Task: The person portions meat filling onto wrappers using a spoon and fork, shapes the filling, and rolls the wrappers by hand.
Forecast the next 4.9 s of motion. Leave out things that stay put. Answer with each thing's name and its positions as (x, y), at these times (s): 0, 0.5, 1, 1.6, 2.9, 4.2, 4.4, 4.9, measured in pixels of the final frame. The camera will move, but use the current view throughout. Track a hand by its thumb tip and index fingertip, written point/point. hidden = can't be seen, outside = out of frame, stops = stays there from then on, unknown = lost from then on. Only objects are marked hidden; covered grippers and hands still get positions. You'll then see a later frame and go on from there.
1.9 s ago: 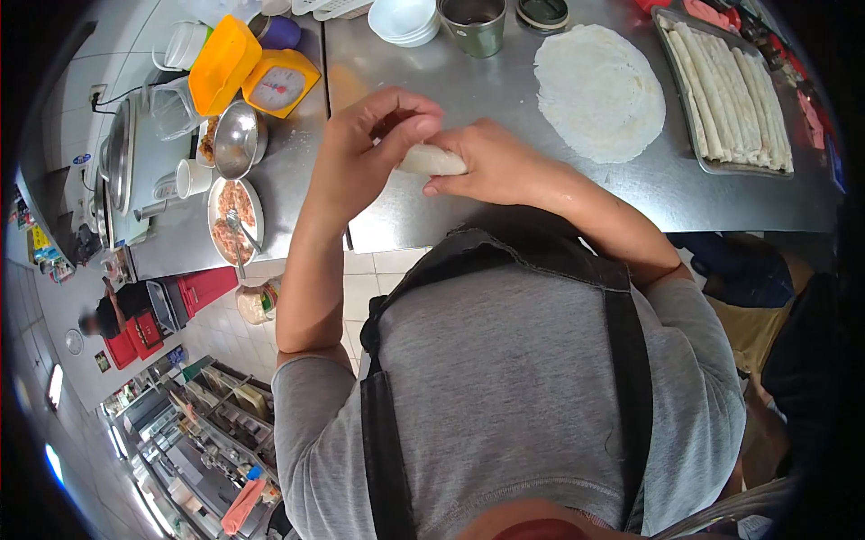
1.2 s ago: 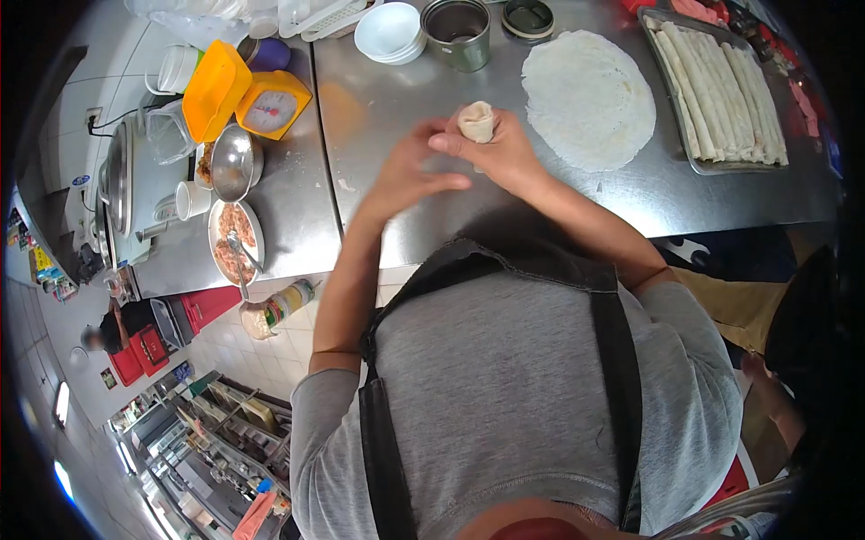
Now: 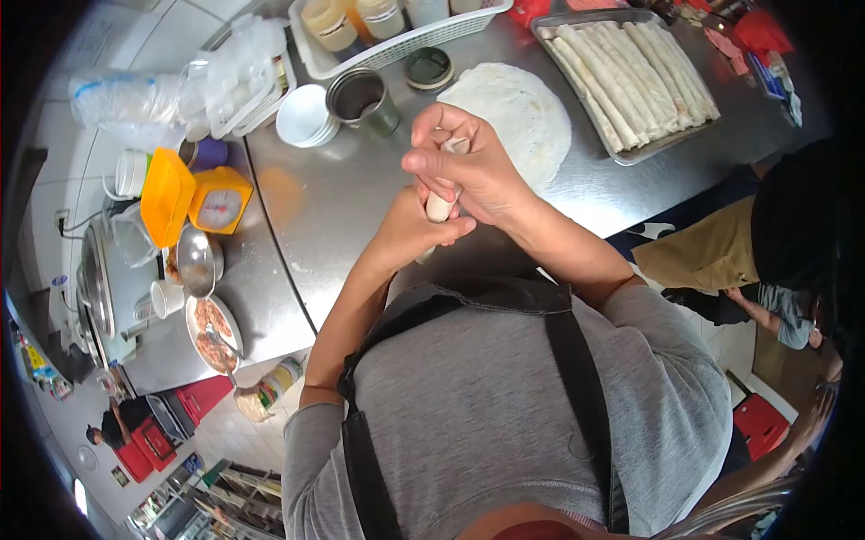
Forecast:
rolled spring roll: (443, 192) (503, 141) (506, 144) (660, 57) hidden hidden hidden hidden
round white wrapper: (514, 121) (514, 121) (514, 121) (514, 121) (353, 254) (357, 243) (329, 270) (329, 270)
left hand: (476, 221)/(450, 214) (477, 206)/(452, 186) (461, 148)/(483, 128) (382, 165)/(386, 135) (304, 274)/(306, 258) (287, 350)/(280, 336) (220, 371)/(220, 373) (219, 359)/(218, 363)
right hand: (406, 160)/(415, 144) (543, 150)/(486, 101) (542, 201)/(500, 183) (650, 56)/(656, 31) (365, 286)/(344, 270) (346, 216)/(353, 181) (259, 336)/(261, 330) (231, 354)/(232, 341)

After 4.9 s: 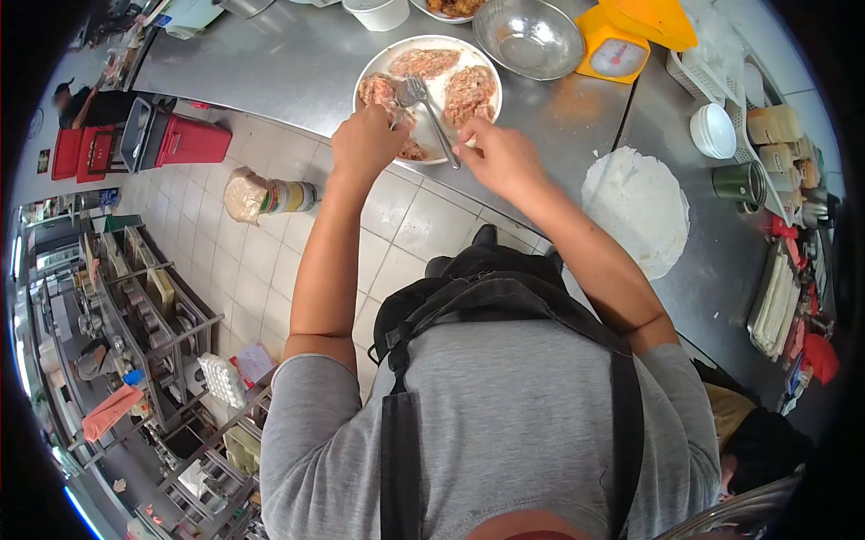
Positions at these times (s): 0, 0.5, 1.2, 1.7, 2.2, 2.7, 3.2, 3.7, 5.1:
metal spoon: (397, 115) (399, 121) (394, 74) (406, 84) (400, 91) (403, 77) (393, 73) (377, 100) (428, 76)
metal fork: (435, 123) (436, 110) (458, 111) (482, 104) (482, 85) (489, 81) (486, 78) (463, 89) (492, 120)
left hand: (402, 128)/(384, 130) (401, 137)/(400, 140) (370, 81)/(385, 71) (370, 98)/(389, 84) (357, 109)/(386, 89) (364, 94)/(390, 75) (353, 89)/(378, 75) (341, 121)/(365, 103) (391, 88)/(418, 73)
right hand: (457, 147)/(472, 138) (449, 138)/(457, 138) (486, 141)/(477, 119) (512, 141)/(506, 125) (514, 115)/(501, 95) (523, 114)/(512, 94) (512, 100)/(506, 86) (489, 112)/(478, 94) (531, 154)/(516, 131)

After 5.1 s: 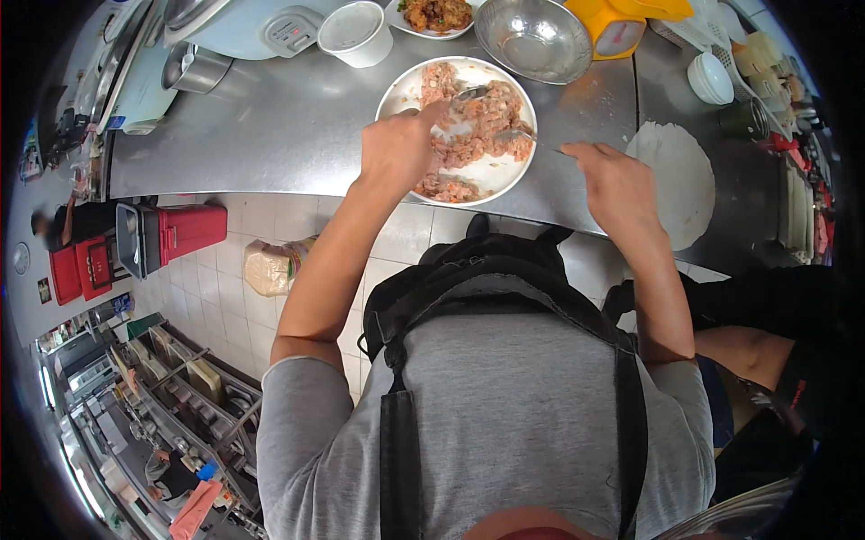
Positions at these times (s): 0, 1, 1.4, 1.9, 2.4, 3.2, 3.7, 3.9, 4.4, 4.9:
metal spoon: (447, 104) (443, 143) (433, 114) (459, 117) (444, 162) (426, 184) (442, 190) (430, 177) (421, 182) (469, 195)
metal fork: (539, 140) (526, 115) (525, 131) (545, 168) (547, 175) (564, 155) (558, 159) (556, 159) (570, 152) (598, 126)
portion of minced meat filling: hidden hidden hidden (483, 163) (481, 175) (498, 177) (510, 172) (507, 169) (511, 168) (516, 156)
left hand: (419, 129)/(441, 105) (405, 177)/(434, 147) (399, 154)/(418, 119) (432, 159)/(450, 124) (407, 196)/(437, 169) (398, 221)/(412, 194) (421, 243)/(438, 210) (409, 220)/(419, 189) (403, 214)/(413, 189) (462, 203)/(468, 189)
right hand: (590, 169)/(569, 148) (576, 146)/(556, 125) (561, 174)/(547, 148) (586, 211)/(569, 182) (601, 202)/(580, 187) (620, 163)/(595, 152) (602, 155)/(576, 149) (605, 156)/(578, 148) (618, 153)/(595, 146) (638, 142)/(621, 126)

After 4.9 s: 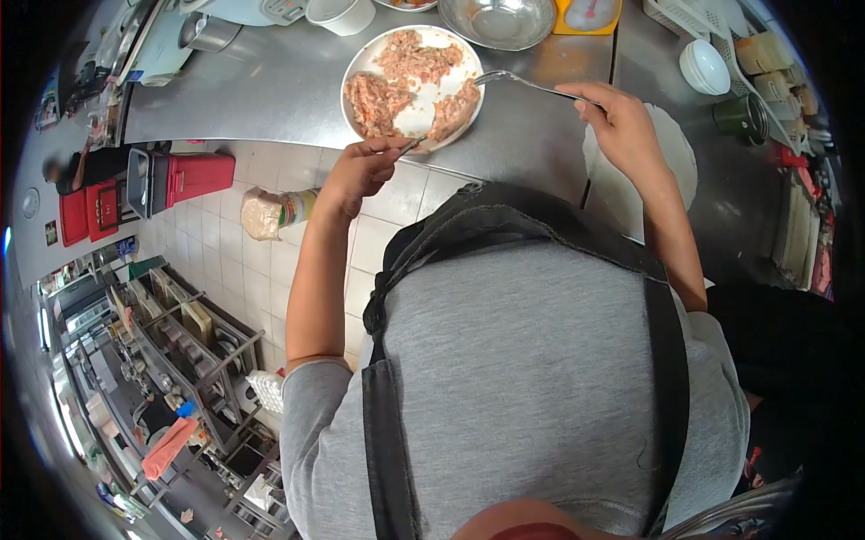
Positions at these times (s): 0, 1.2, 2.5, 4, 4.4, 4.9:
metal spoon: (408, 146) outside outside (376, 112) outside outside
metal fork: (535, 86) outside hidden hidden (582, 46) outside
portion of minced meat filling: (453, 112) outside outside outside outside outside
left hand: (398, 152)/(410, 142) outside outside (360, 138)/(360, 116) (418, 25)/(419, 0) outside
right hand: (580, 104)/(562, 87) (708, 28)/outside (712, 25)/(703, 13) (494, 92)/(488, 88) (608, 79)/(586, 54) (712, 17)/outside

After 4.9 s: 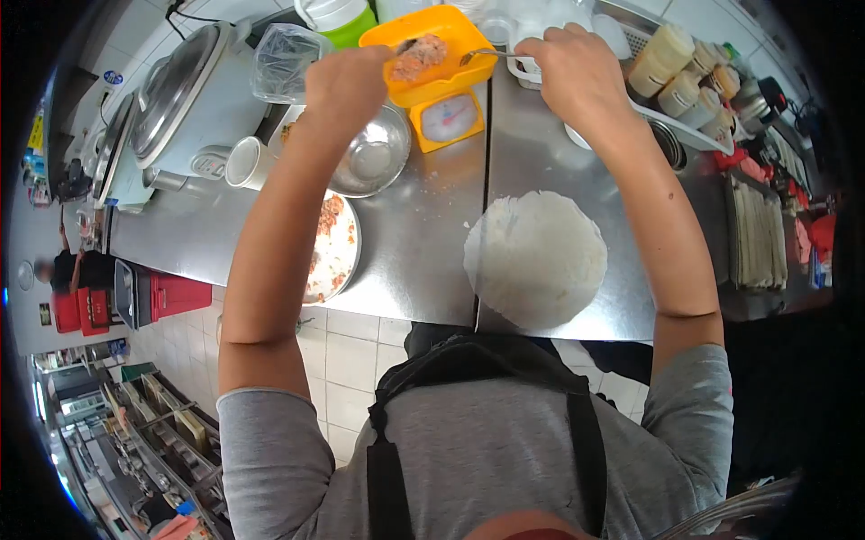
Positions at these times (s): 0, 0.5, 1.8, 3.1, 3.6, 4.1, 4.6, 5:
metal spoon: (393, 53) (398, 65) (400, 90) (528, 278) (527, 281) (533, 266) (550, 280) (549, 273)
metal fork: (500, 54) (487, 52) (551, 73) (579, 299) (588, 302) (586, 303) (596, 304) (601, 309)
portion of minced meat filling: (420, 57) (433, 60) (459, 68) (543, 268) (547, 269) (552, 272) (555, 271) (561, 276)
left hand: (371, 69)/(387, 55) (380, 74)/(381, 73) (378, 103)/(385, 94) (492, 294)/(524, 279) (491, 298)/(517, 281) (496, 288)/(524, 272) (511, 292)/(537, 283) (517, 280)/(546, 271)
right hand: (550, 68)/(528, 53) (543, 56)/(517, 45) (624, 107)/(590, 74) (601, 326)/(593, 307) (607, 325)/(602, 308) (606, 337)/(597, 313) (614, 336)/(606, 311) (616, 340)/(610, 316)

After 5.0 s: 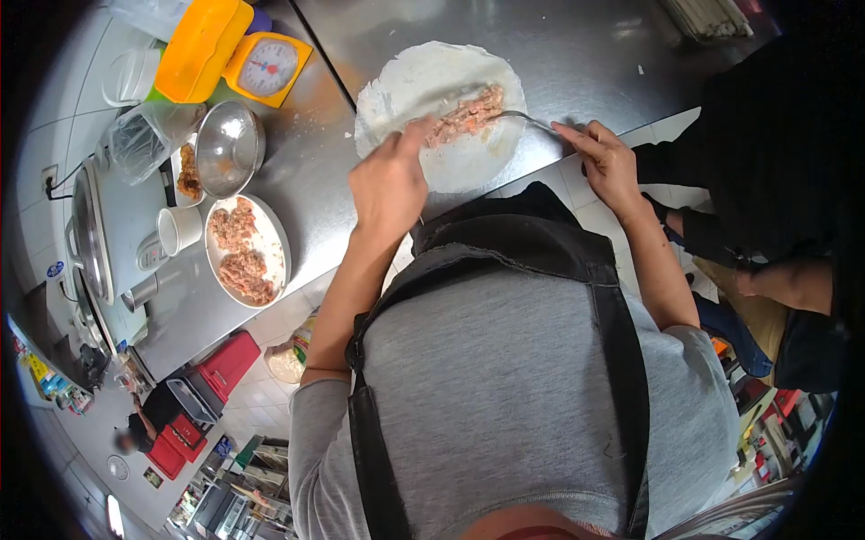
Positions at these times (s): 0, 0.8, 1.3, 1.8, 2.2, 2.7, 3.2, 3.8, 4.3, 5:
metal spoon: (435, 121) (429, 116) (440, 126) (387, 135) (404, 158) (403, 152) (379, 168) (381, 173) (411, 135) (402, 166)
metal fork: (539, 124) (535, 133) (542, 121) (485, 146) (468, 141) (509, 136) (453, 146) (448, 148) (484, 140) (485, 142)
portion of minced meat filling: (462, 116) (465, 119) (465, 117) (456, 122) (452, 124) (452, 126) (446, 128) (445, 130) (456, 124) (447, 130)
left hand: (406, 151)/(429, 122) (405, 164)/(423, 127) (415, 155)/(438, 123) (364, 181)/(383, 142) (374, 208)/(391, 168) (376, 193)/(399, 155) (355, 207)/(372, 174) (358, 213)/(373, 178) (389, 177)/(404, 138) (373, 212)/(393, 176)
right hand: (582, 149)/(553, 125) (581, 152)/(554, 131) (578, 140)/(553, 121) (539, 161)/(507, 144) (518, 155)/(485, 139) (552, 152)/(527, 136) (508, 159)/(474, 145) (505, 162)/(469, 146) (536, 156)/(505, 139) (533, 159)/(506, 143)

